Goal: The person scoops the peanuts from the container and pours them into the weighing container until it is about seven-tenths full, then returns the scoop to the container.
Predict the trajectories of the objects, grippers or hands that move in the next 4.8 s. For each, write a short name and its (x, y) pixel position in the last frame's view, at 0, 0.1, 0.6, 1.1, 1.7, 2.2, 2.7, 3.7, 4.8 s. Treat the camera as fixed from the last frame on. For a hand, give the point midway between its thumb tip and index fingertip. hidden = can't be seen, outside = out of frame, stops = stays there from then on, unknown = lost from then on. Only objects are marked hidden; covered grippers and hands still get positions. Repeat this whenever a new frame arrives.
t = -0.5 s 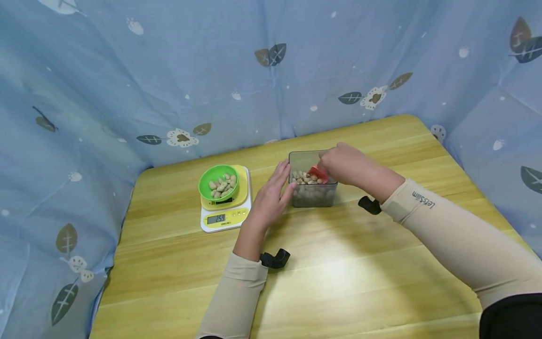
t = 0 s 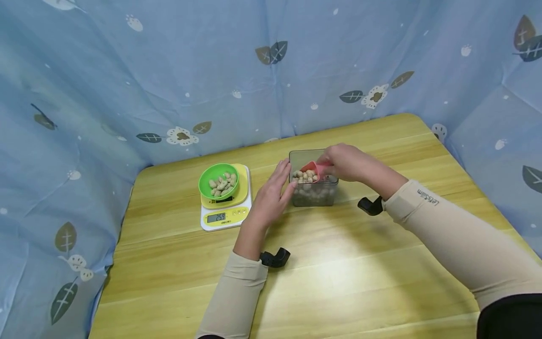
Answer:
pink plastic scoop: (312, 169) (311, 169) (312, 168) (318, 165) (319, 164) (305, 156) (256, 154) (226, 170) (226, 170)
scoopful of peanuts: (308, 176) (308, 176) (307, 173) (312, 168) (313, 167) (299, 160) (251, 157) (224, 172) (220, 179)
left hand: (292, 172) (291, 172) (291, 172) (291, 172) (290, 171) (272, 172) (216, 179) (201, 184) (200, 184)
right hand: (319, 175) (318, 174) (320, 168) (330, 162) (333, 162) (318, 156) (270, 154) (232, 170) (233, 167)

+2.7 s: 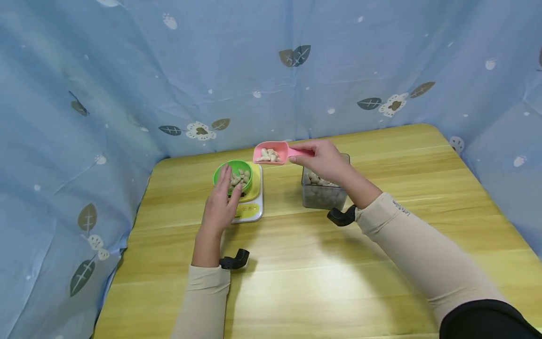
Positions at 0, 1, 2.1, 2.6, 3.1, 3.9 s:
pink plastic scoop: (274, 153) (242, 166) (243, 167) (248, 165) (305, 150) (320, 172)
scoopful of peanuts: (268, 155) (240, 168) (236, 174) stops
left hand: (232, 175) (217, 178) (216, 179) (216, 178) (229, 170) (306, 172)
right hand: (286, 153) (248, 167) (250, 164) (253, 161) (315, 151) (330, 170)

